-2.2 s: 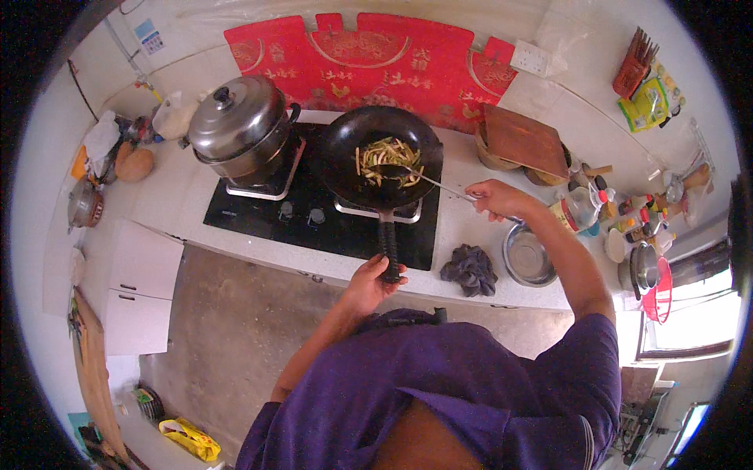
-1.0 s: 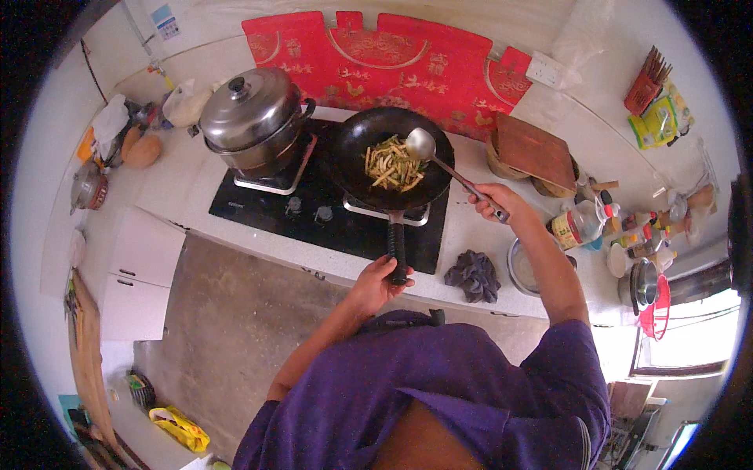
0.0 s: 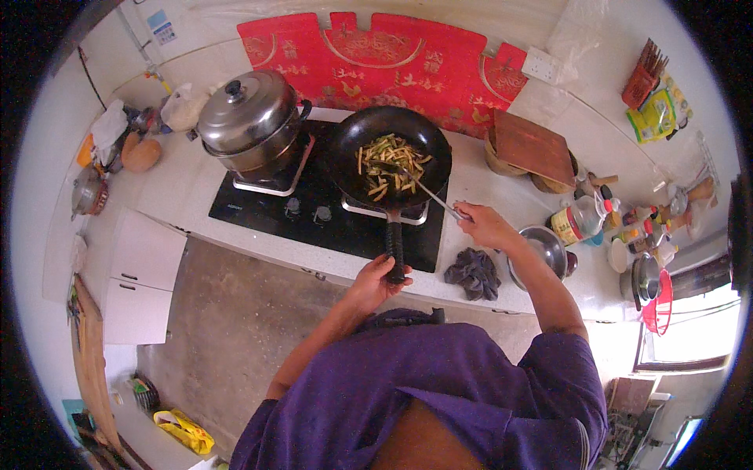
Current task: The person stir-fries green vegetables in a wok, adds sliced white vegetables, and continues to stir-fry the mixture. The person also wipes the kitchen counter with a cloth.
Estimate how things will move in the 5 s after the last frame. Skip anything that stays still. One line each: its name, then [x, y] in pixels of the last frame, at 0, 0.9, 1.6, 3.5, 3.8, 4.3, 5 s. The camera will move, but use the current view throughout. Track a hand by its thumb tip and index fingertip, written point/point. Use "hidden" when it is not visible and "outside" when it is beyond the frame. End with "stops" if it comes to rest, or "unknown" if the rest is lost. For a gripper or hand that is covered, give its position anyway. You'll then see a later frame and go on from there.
metal spatula with purple handle: [433, 196] [419, 176] [423, 156] [423, 187] [434, 175] [439, 193] [441, 200]
right hand: [460, 222]/[456, 209] [453, 206]/[445, 186] [461, 177]/[451, 165] [468, 214]/[454, 196] [472, 203]/[461, 183] [483, 224]/[473, 206] [480, 229]/[475, 212]

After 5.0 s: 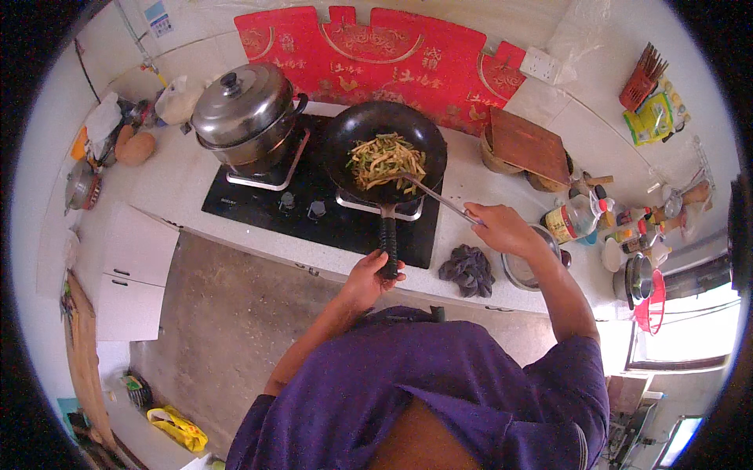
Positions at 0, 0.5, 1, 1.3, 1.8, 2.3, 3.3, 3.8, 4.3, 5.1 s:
metal spatula with purple handle: [438, 196] [467, 188] [452, 182] [438, 180] [405, 164] [408, 161] [426, 156] [440, 165] [443, 171] [471, 183]
right hand: [476, 226]/[471, 209] [516, 210]/[505, 194] [503, 193]/[497, 188] [481, 190]/[476, 186] [455, 164]/[439, 160] [460, 151]/[446, 148] [462, 173]/[451, 159] [456, 189]/[453, 177] [463, 198]/[457, 191] [512, 217]/[504, 202]

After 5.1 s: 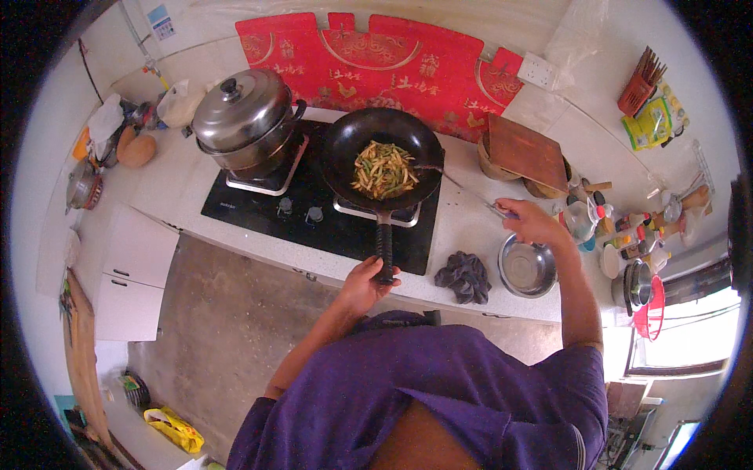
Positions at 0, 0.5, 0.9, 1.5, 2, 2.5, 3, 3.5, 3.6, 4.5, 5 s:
metal spatula with purple handle: [466, 189] [475, 177] [458, 176] [411, 200] [394, 188] [397, 210] stops
dark gray cloth: [464, 277] [464, 277] [464, 277] [464, 277] [464, 277] [464, 277] [455, 250] [437, 152] [440, 159] [339, 343] [472, 206]
left hand: [379, 259]/[385, 261] [377, 259]/[385, 260] [367, 268]/[374, 267] [307, 297]/[316, 294] [309, 289]/[315, 289] [336, 287]/[349, 288] [345, 309]/[352, 306] [375, 370]/[378, 365] [376, 372]/[378, 368] [365, 445]/[365, 436] [370, 415]/[369, 412]
right hand: [506, 223]/[499, 209] [523, 195]/[512, 183] [510, 186]/[501, 177] [441, 214]/[432, 202] [408, 231]/[409, 205] [439, 247]/[446, 227] [466, 254]/[460, 241] [431, 171]/[425, 157] [434, 175]/[432, 160] [344, 343]/[330, 335] [475, 208]/[470, 188]

